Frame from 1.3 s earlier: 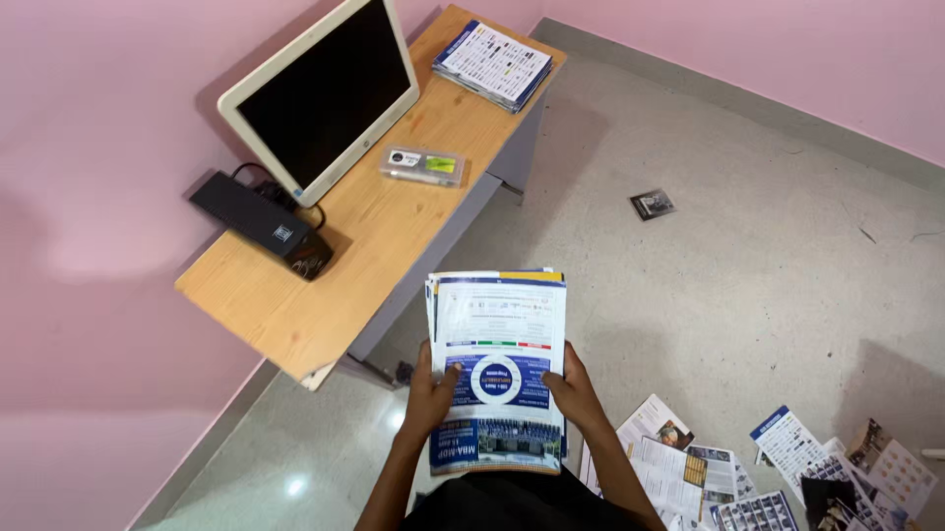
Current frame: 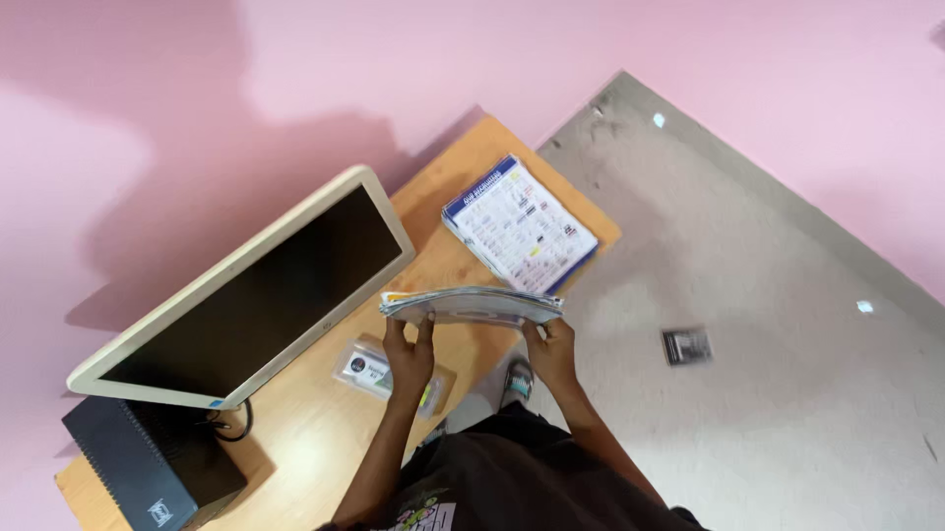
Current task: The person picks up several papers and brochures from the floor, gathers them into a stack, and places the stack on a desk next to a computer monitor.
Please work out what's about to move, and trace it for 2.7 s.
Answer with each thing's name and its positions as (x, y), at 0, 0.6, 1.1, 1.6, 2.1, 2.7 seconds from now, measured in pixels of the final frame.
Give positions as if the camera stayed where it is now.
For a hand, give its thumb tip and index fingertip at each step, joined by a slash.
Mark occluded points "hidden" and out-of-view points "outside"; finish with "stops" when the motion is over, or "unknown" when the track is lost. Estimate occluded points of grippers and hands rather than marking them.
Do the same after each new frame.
stack of blue and white brochures with a circle design: (472, 305) (531, 224) (549, 205) (556, 186) (555, 201) (543, 192)
left hand: (430, 315)/(422, 308) (489, 237)/(482, 231) (517, 214)/(508, 208) (535, 203)/(515, 193) (526, 220)/(510, 211) (517, 224)/(506, 222)
right hand: (527, 319)/(524, 307) (575, 228)/(573, 221) (587, 198)/(584, 193) (587, 185)/(581, 172) (586, 187)/(583, 179) (578, 188)/(571, 178)

